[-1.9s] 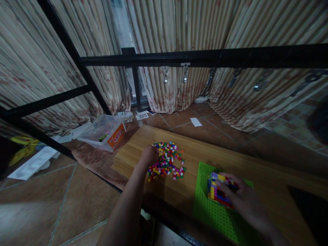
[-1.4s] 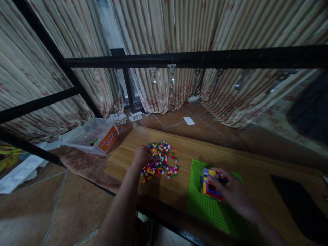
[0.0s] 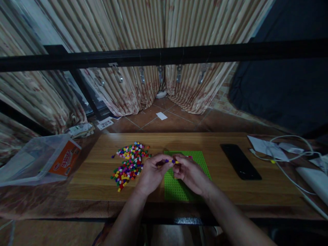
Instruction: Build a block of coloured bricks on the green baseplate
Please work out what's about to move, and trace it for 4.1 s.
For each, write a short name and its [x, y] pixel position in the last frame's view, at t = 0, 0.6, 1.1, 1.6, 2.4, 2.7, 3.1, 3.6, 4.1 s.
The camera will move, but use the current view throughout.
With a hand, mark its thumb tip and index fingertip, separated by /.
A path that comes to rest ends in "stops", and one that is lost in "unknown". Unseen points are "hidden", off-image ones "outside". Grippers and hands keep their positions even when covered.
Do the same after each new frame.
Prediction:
small purple brick: [167, 161] [168, 164] [173, 162] [169, 168] hidden hidden hidden hidden hidden
left hand: [174, 165]/[173, 163] [176, 166]/[174, 167] [174, 166]/[174, 164] [176, 172]/[173, 172] [137, 178]/[139, 180] [137, 176]/[139, 178] [115, 167]/[120, 167] [112, 172]/[115, 173] [111, 170]/[117, 170]
right hand: [176, 157]/[175, 160] [174, 161]/[176, 167] [174, 159]/[174, 166] [171, 167]/[173, 172] [147, 162]/[143, 161] [138, 160]/[135, 162] [142, 164]/[138, 165] [132, 160]/[137, 161] [134, 159]/[137, 162]

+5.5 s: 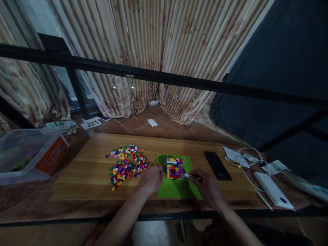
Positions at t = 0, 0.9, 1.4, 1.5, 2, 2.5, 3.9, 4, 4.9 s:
small white brick: [187, 176] [177, 167] [173, 169] [173, 170] [172, 171] [172, 170] hidden hidden [173, 172]
left hand: [161, 173]/[162, 176] [167, 162]/[168, 161] [167, 163]/[168, 162] [168, 163]/[168, 162] [171, 167]/[170, 163] [172, 169]/[169, 162] [175, 172]/[168, 164] [174, 172]/[169, 165] [126, 150]/[125, 149]
right hand: [189, 176]/[187, 177] [181, 167]/[179, 168] [172, 172]/[172, 171] [171, 173]/[172, 171] [173, 173]/[173, 172] [174, 172]/[174, 172] [178, 171]/[176, 172] [179, 170]/[177, 171] [183, 169]/[183, 169]

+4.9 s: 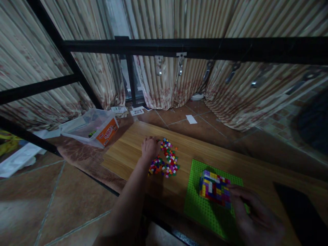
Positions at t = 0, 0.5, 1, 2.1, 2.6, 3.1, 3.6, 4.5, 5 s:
pile of loose coloured bricks: [164, 159] [159, 160] [157, 163] [156, 165] [156, 166] [159, 164] [160, 164] [160, 164] [155, 163]
left hand: [159, 142]/[158, 141] [153, 146]/[157, 148] [153, 142]/[156, 138] [144, 141]/[150, 139] [125, 131]/[136, 132] [116, 133]/[124, 135] [123, 133]/[129, 135] [144, 136]/[146, 138] [189, 159]/[190, 159]
right hand: [231, 195]/[230, 195] [180, 151]/[178, 147] [159, 147]/[156, 144] [167, 155]/[164, 153] [164, 153]/[160, 151] [139, 185]/[136, 181] [160, 185]/[157, 178] [160, 182]/[158, 181] [230, 183]/[227, 180]

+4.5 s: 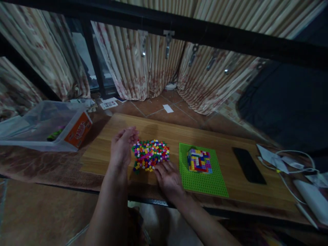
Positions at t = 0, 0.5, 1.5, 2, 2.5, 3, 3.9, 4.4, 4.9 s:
pile of loose coloured bricks: [150, 154] [159, 153] stops
left hand: [134, 128]/[135, 129] [181, 143]/[180, 143] [194, 154]/[194, 153] [194, 154]/[194, 154] [194, 154]/[194, 154] [193, 154]/[193, 155] [193, 155]/[193, 154] [189, 153]/[189, 153] [149, 142]/[151, 141]
right hand: [156, 170]/[153, 170] [212, 154]/[210, 153] [204, 157]/[200, 158] [205, 156]/[203, 156] [204, 152]/[200, 149] [204, 151]/[198, 149] [201, 154]/[197, 148] stops

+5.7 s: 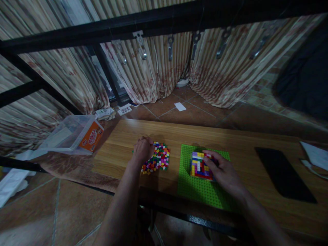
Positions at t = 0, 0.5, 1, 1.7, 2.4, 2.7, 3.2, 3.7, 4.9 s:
left hand: [151, 146]/[153, 145] [152, 145]/[154, 147] [156, 145]/[156, 146] [200, 164]/[197, 164] [194, 157]/[193, 157] [196, 159]/[196, 157] [199, 159]/[195, 155] [197, 156]/[194, 152] [150, 152]/[156, 148]
right hand: [205, 157]/[202, 153] [204, 158]/[202, 153] [205, 158]/[201, 153] [207, 167]/[202, 159] [206, 164]/[203, 163] [202, 162]/[205, 160] [203, 162]/[206, 153] [206, 158]/[207, 150] [209, 172]/[202, 152]

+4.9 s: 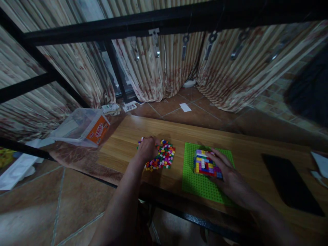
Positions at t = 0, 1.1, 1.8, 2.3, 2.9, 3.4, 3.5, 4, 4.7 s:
small orange brick: hidden hidden [207, 168] [209, 166] [196, 156] [197, 158] [197, 157] [198, 158] [204, 162]
small dark green brick: hidden hidden [210, 169] [222, 166] [215, 159] [214, 158] [215, 158] [215, 159] hidden
left hand: [154, 149]/[160, 145] [166, 149]/[168, 149] [211, 171]/[209, 170] [215, 168]/[211, 166] [199, 157]/[199, 156] [200, 159]/[200, 159] [199, 159]/[200, 159] [200, 160]/[201, 160] [209, 167]/[206, 159]
right hand: [212, 174]/[206, 153] [211, 167]/[212, 153] [206, 172]/[208, 174] [223, 170]/[219, 166] [216, 160]/[215, 158] [213, 159]/[214, 156] [213, 159]/[215, 154] [213, 159]/[215, 152] [207, 167]/[200, 158]

